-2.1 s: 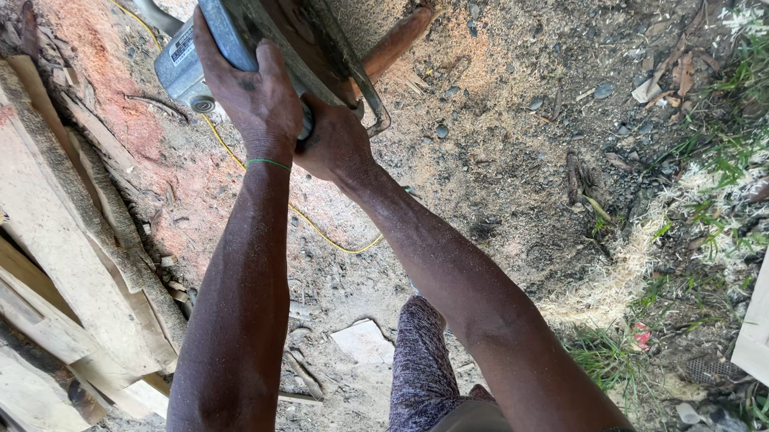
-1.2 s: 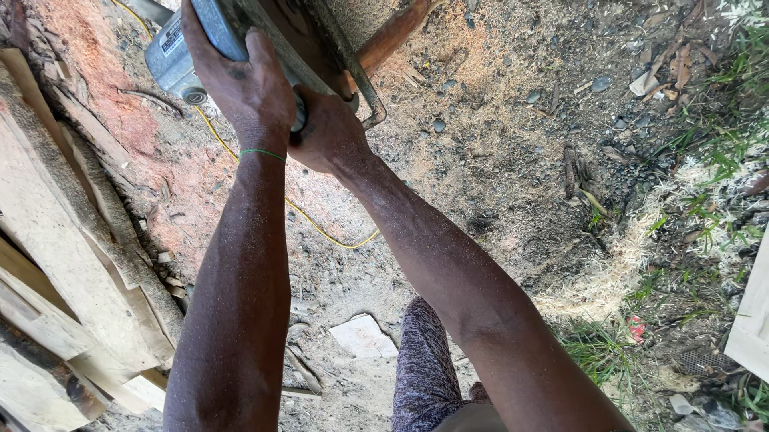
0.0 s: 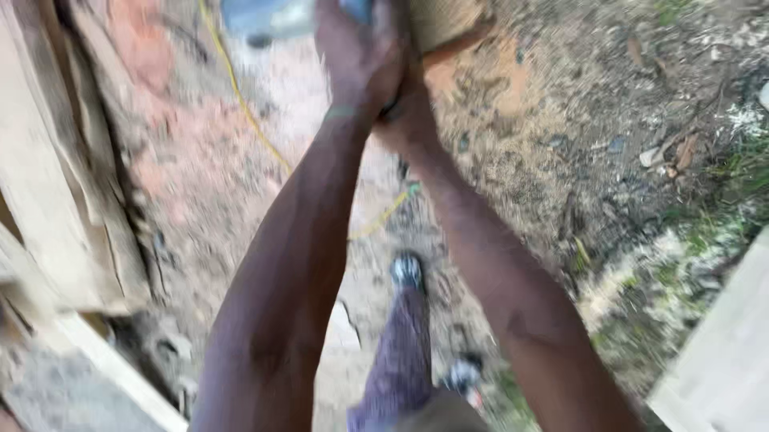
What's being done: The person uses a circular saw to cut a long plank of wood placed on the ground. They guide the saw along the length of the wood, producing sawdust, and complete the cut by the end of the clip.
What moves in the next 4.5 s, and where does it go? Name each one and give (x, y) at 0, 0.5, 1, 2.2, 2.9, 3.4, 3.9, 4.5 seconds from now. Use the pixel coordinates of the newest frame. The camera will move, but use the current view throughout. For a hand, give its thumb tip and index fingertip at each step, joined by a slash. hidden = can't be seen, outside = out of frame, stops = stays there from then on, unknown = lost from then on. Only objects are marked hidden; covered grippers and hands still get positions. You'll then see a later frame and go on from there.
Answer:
large blue-gray circular saw: (318, 12) outside outside outside outside outside outside outside
left hand: outside outside (339, 4)/(294, 2) (360, 66)/(372, 87) (404, 135)/(399, 147) (397, 132)/(393, 144) (356, 122)/(364, 122) (343, 116)/(347, 117)
right hand: (346, 92)/(374, 61) (367, 97)/(379, 94) (382, 90)/(392, 90) (380, 74)/(389, 69) (333, 5)/outside outside outside outside

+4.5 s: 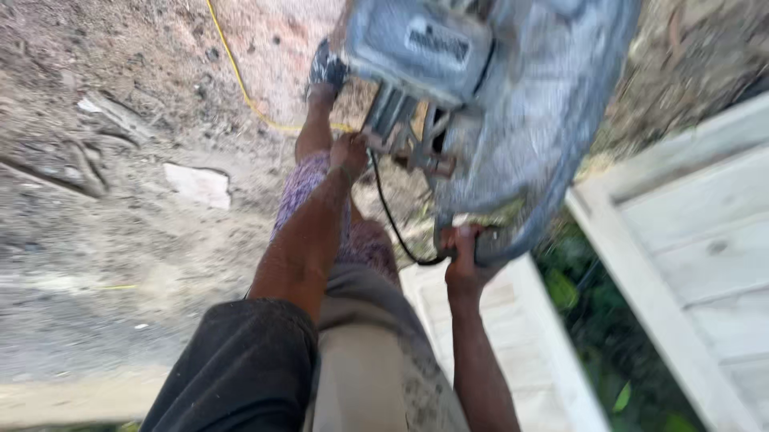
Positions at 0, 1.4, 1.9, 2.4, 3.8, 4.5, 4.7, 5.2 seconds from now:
large blue-gray circular saw: (505, 78) (451, 94) (444, 138) (486, 179) (423, 167) (447, 239) (452, 238) (459, 241)
left hand: (359, 136)/(357, 127) (358, 126)/(357, 134) (361, 171)/(370, 180) (487, 139)/(511, 105) (424, 142)/(422, 129) (443, 244)/(442, 218) (440, 240)/(442, 215) (464, 281)/(465, 264)
right hand: (463, 225)/(472, 228) (443, 249)/(444, 243) (438, 282)/(446, 273) (426, 297)/(426, 288) (378, 283)/(399, 263) (408, 275)/(419, 260) (408, 277)/(425, 264) (404, 253)/(417, 240)

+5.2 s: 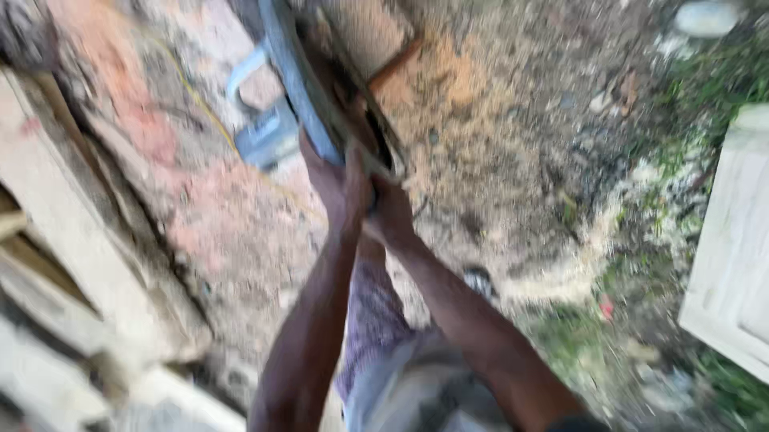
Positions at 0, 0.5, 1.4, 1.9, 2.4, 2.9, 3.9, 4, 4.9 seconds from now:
large blue-gray circular saw: (306, 102) (299, 90) (267, 39) (253, 25) (246, 16) (240, 4) outside outside outside
left hand: (350, 129)/(295, 103) (333, 138)/(283, 103) (286, 77)/(234, 36) (266, 52)/(220, 3) (255, 37)/outside (249, 23)/outside (238, 7)/outside (237, 7)/outside outside
right hand: (347, 184)/(360, 165) (333, 186)/(351, 173) (297, 134)/(318, 124) (290, 113)/(304, 102) (282, 100)/(296, 89) (277, 94)/(290, 79) (267, 78)/(282, 66) (267, 78)/(282, 66) (258, 63)/(271, 44)

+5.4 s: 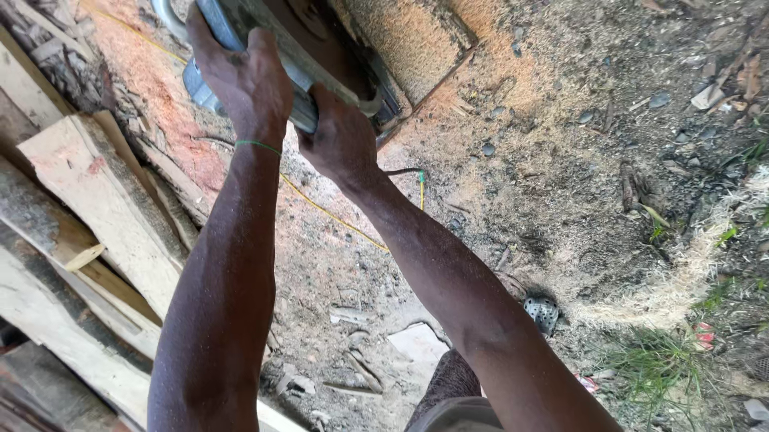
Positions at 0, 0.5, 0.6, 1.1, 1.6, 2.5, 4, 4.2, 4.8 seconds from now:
large blue-gray circular saw: (270, 34) (273, 43) (265, 35) (274, 12) outside outside (244, 10) outside (235, 36)
left hand: (254, 41)/(191, 1) (256, 30)/(214, 6) (256, 35)/(210, 4) (255, 25)/outside (228, 0)/outside outside outside outside (288, 92)/(220, 60)
right hand: (294, 119)/(309, 93) (288, 119)/(306, 103) (287, 119)/(306, 101) (289, 111)/(302, 98) (278, 97)/(288, 80) (262, 78)/(275, 62) (257, 77)/(270, 52) (255, 81)/(270, 63) (311, 172)/(326, 141)

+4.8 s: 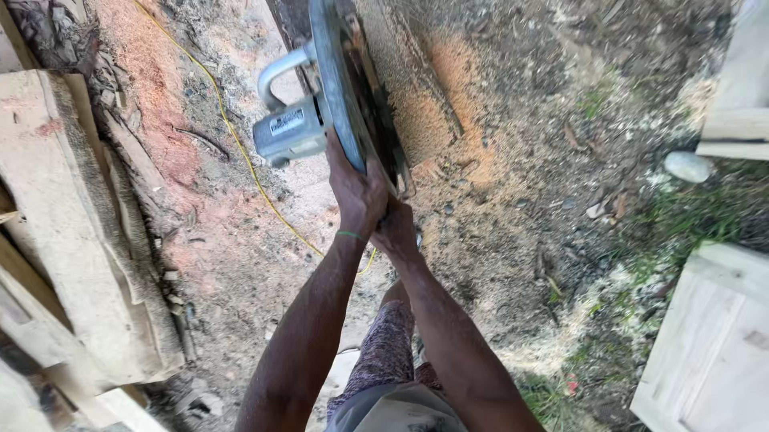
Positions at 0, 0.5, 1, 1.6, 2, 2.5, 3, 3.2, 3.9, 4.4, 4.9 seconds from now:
large blue-gray circular saw: (334, 108) (353, 143) (337, 142) (322, 145) (329, 148) (344, 173) (365, 151) (369, 146) (375, 148) (372, 145) (377, 155)
left hand: (366, 158)/(328, 126) (388, 208)/(354, 179) (395, 208)/(351, 178) (378, 182)/(336, 156) (381, 173)/(337, 147) (389, 185)/(341, 159) (390, 179)/(346, 151) (393, 175)/(346, 146) (391, 174)/(345, 147) (395, 171)/(348, 144) (410, 209)/(356, 174)
right hand: (351, 211)/(365, 190) (378, 255)/(385, 243) (389, 251)/(402, 229) (382, 258)/(391, 235) (371, 243)/(388, 223) (364, 254)/(386, 226) (366, 244)/(385, 228) (369, 239)/(386, 221) (368, 242)/(391, 217) (357, 227)/(391, 220) (370, 242)/(398, 210)

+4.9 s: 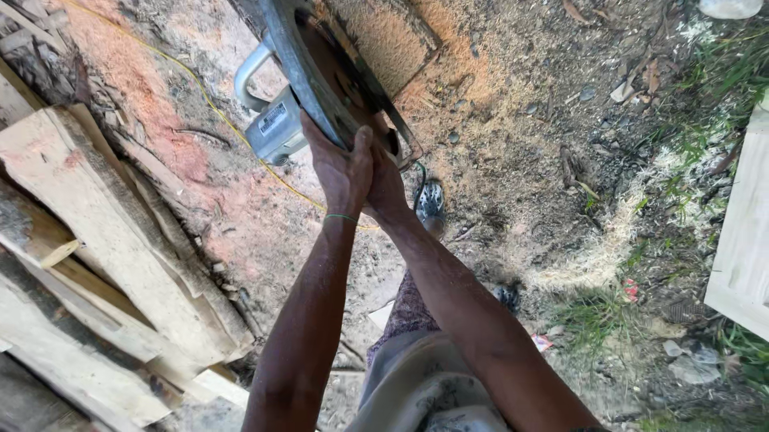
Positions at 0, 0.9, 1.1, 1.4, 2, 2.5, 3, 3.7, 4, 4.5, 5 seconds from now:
large blue-gray circular saw: (312, 84) (316, 104) (309, 94) (301, 81) (284, 57) (274, 40) (264, 32) (254, 19) (249, 11) (243, 9) outside
left hand: (364, 131)/(296, 109) (338, 121)/(280, 91) (332, 112)/(275, 83) (318, 90)/(260, 63) (300, 72)/(239, 38) (289, 53)/(226, 19) (274, 42)/(212, 6) (259, 17)/outside (250, 8)/outside outside outside
right hand: (337, 179)/(360, 139) (330, 172)/(349, 151) (323, 163)/(343, 141) (313, 150)/(334, 125) (298, 131)/(318, 106) (289, 113)/(308, 90) (278, 105)/(297, 80) (263, 89)/(285, 61) (258, 81)/(281, 55) (252, 74)/(274, 49) (257, 71)/(271, 54)

